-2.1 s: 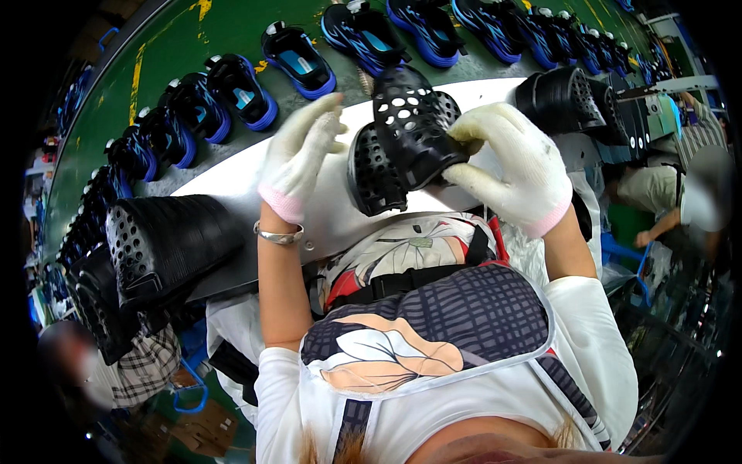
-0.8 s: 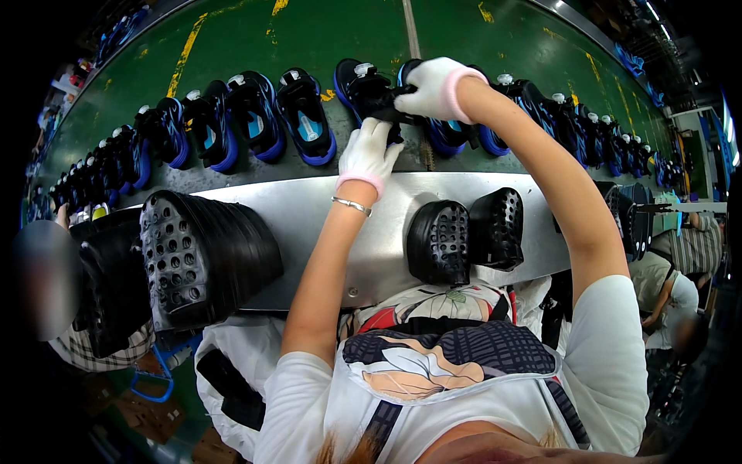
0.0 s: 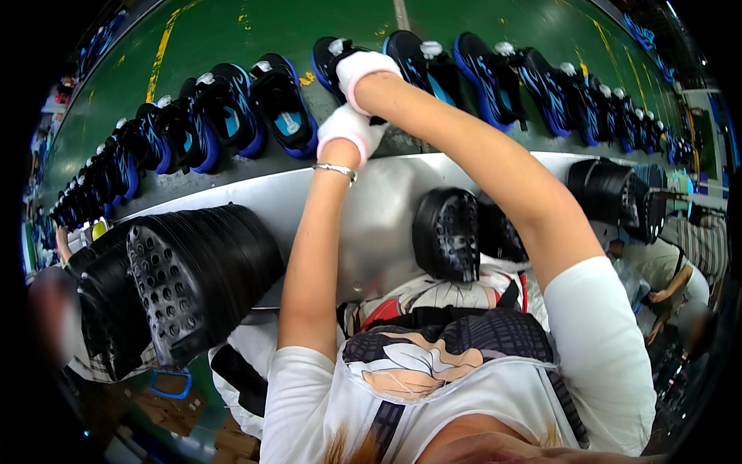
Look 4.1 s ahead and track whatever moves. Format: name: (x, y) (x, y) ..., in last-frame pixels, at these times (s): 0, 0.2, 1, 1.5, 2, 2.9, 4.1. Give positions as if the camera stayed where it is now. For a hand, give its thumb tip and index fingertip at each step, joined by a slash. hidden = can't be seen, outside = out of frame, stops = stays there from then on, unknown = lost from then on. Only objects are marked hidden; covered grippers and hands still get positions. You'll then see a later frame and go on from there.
black perforated shoe insert: (456, 234) (456, 234) (456, 234) (456, 234) (470, 224) (433, 199) hidden
black and blue sneaker: (337, 70) (342, 68) (345, 98) stops
black and blue sneaker: (423, 67) (423, 67) (423, 67) (423, 67) (423, 67) (423, 67) (381, 76)
left hand: (385, 123)/(367, 116) (381, 113)/(363, 101) (396, 167)/(384, 138) (402, 173)/(396, 151) (405, 174)/(400, 155) (404, 154)/(416, 143) (423, 127)/(409, 119)
right hand: (353, 88)/(351, 77) (363, 103)/(368, 89) (471, 256)/(474, 233) (473, 254)/(481, 234) (467, 257)/(480, 235) (452, 232)/(460, 189) (400, 89)/(402, 85)

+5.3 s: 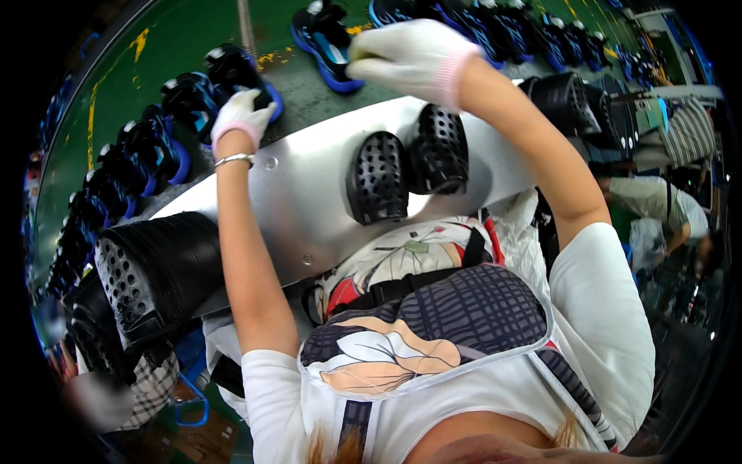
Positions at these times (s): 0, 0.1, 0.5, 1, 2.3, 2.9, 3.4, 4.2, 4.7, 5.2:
black perforated shoe insert: (441, 147) (441, 147) (455, 149) (443, 160) (330, 59) hidden hidden hidden hidden hidden
black and blue sneaker: (241, 81) (243, 82) (220, 93) stops
black and blue sneaker: (326, 46) (326, 46) (326, 46) (326, 46) (306, 46) (302, 49) (294, 39) (304, 55) (291, 67) (286, 71)
left hand: (273, 103)/(259, 92) (261, 111)/(247, 91) (307, 129)/(294, 103) (356, 138)/(355, 118) (344, 95)/(332, 70) (344, 94)/(330, 90) (334, 93)/(319, 103) (310, 74)/(296, 59) (289, 67)/(274, 73) (282, 73)/(265, 73)
right hand: (357, 70)/(364, 64) (432, 92)/(432, 89) (455, 182)/(462, 148) (452, 205)/(463, 164) (357, 62)/(390, 57) (322, 68)/(318, 55) (299, 66)/(293, 56) (379, 69)/(386, 67) (504, 146)/(500, 143) (484, 149)/(484, 149)

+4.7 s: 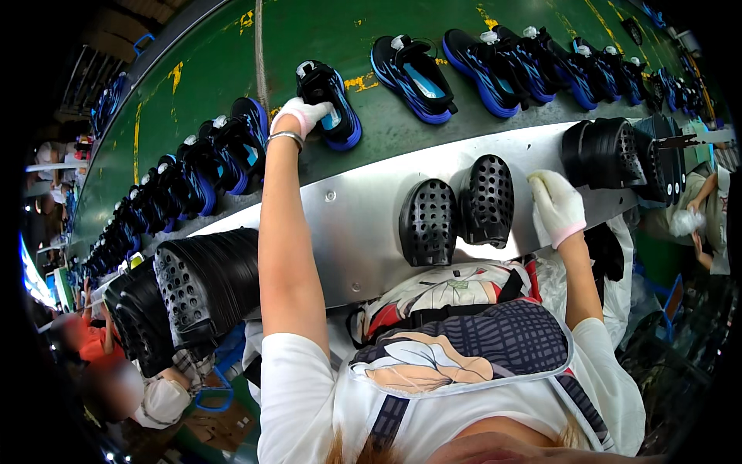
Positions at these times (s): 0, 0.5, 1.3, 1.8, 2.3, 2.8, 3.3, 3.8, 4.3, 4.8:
black perforated shoe insert: (430, 222) (430, 222) (430, 222) (430, 222) (461, 225) (414, 192) (422, 135) (408, 84) hidden hidden
black and blue sneaker: (413, 79) (413, 79) (413, 79) (413, 79) (413, 79) (413, 79) (413, 79) (384, 77) (375, 79) (379, 73)
left hand: (327, 105)/(314, 109) (321, 110)/(306, 110) (322, 86)/(310, 97) (332, 141)/(314, 126) (377, 156)/(396, 146) (375, 150)/(401, 136) (383, 104)/(402, 100) (411, 117)/(408, 103) (415, 127)/(402, 122) (406, 111)/(400, 104)
right hand: (536, 181)/(533, 178) (520, 183)/(520, 183) (529, 177)/(526, 174) (450, 262)/(463, 240) (468, 272)/(488, 245) (460, 228)/(462, 200) (452, 159)/(477, 156) (426, 80)/(443, 70) (390, 90)/(388, 84) (445, 130)/(451, 119)

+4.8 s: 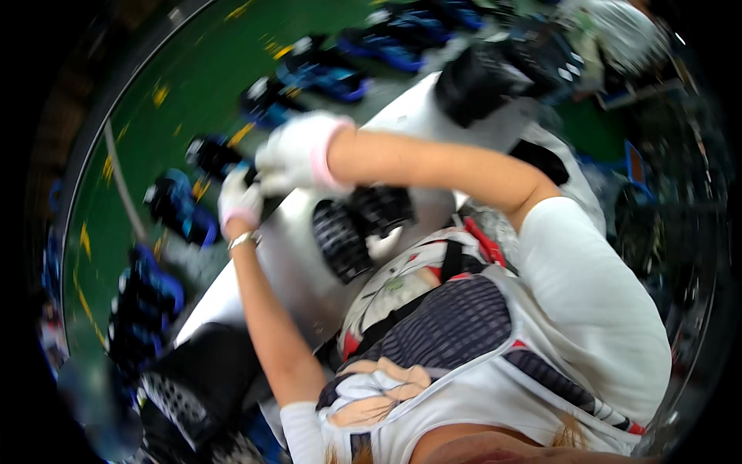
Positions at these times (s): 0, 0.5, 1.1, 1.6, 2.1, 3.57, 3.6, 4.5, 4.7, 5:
black perforated shoe insert: (383, 206) (375, 175) (296, 195) (271, 175) (305, 115) hidden hidden hidden hidden hidden
black perforated shoe insert: (341, 239) (341, 239) (341, 239) (341, 239) (341, 239) (341, 239) (341, 239) (342, 215) (342, 209) (335, 190)
black and blue sneaker: (218, 159) (218, 182) (208, 188) stops
black and blue sneaker: (272, 104) (272, 104) (272, 104) (272, 104) (254, 126) (247, 125) (246, 126) (238, 153) stops
left hand: (257, 177)/(252, 172) (238, 193)/(218, 175) (243, 212)/(284, 175) (259, 183)/(257, 163) (283, 145)/(260, 129) (304, 147)/(287, 147) (300, 148)/(285, 149) (284, 180)/(306, 162) (291, 175)/(319, 149) (286, 160)/(292, 147)
right hand: (270, 193)/(278, 172) (376, 239)/(369, 207) (357, 240)/(338, 202) (320, 196)/(334, 171) (333, 122)/(353, 111) (261, 136)/(263, 127) (262, 141)/(264, 131) (390, 241)/(377, 209) (390, 230)/(368, 190) (367, 197)/(360, 172)

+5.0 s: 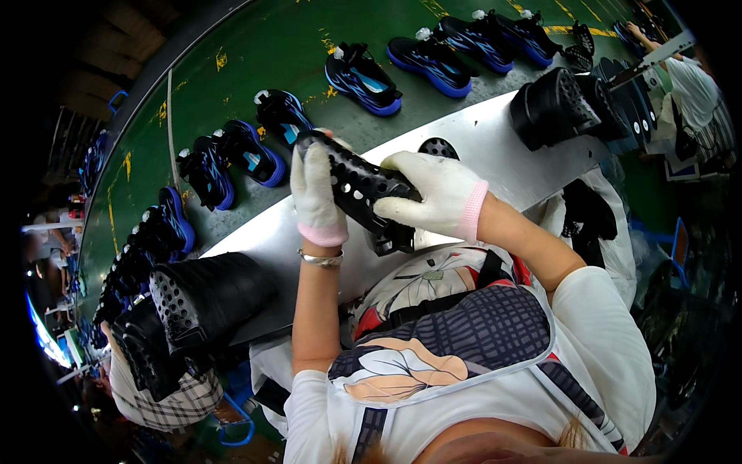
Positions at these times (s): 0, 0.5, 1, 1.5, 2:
black perforated shoe insert: (357, 186) (413, 96) (398, 91) (392, 113) (406, 197)
black and blue sneaker: (363, 80) (352, 72) (342, 81) (341, 84) (350, 97)
left hand: (317, 144)/(329, 133) (384, 104)/(376, 84) (356, 90)/(354, 91) (367, 123)/(358, 109) (350, 158)/(340, 141)
right hand: (384, 203)/(389, 175) (427, 113)/(450, 108) (414, 100)/(437, 98) (409, 119)/(436, 109) (419, 218)/(445, 199)

